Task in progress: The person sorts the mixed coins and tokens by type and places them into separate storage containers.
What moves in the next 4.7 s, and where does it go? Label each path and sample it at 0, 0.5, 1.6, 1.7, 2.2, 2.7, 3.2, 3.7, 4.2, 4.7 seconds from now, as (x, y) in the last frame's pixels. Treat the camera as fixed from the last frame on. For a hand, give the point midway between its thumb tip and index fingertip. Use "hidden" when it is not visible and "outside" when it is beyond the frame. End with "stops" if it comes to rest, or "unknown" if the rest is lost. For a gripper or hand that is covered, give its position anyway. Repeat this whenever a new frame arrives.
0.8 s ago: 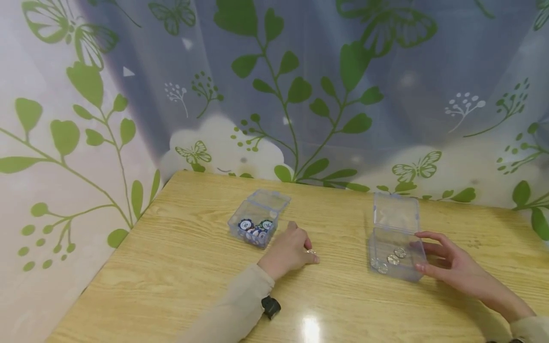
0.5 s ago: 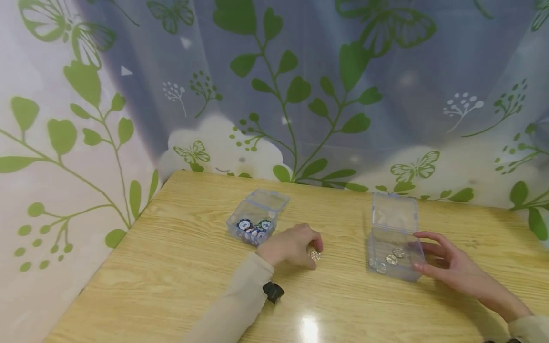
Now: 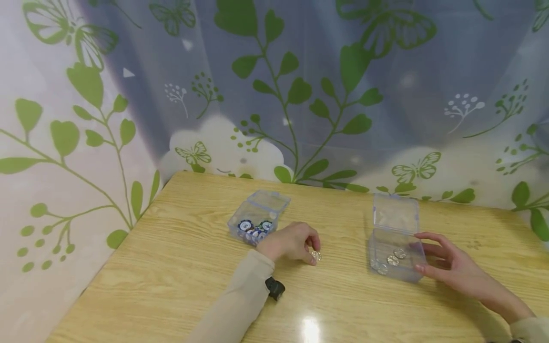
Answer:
small shiny metal coin: (316, 255) (320, 256) (326, 250) (326, 251) (337, 241) (348, 231) (373, 234) (387, 241) stops
left hand: (314, 253) (314, 254) (323, 247) (322, 248) (327, 241) (346, 231) (370, 234) (384, 239) stops

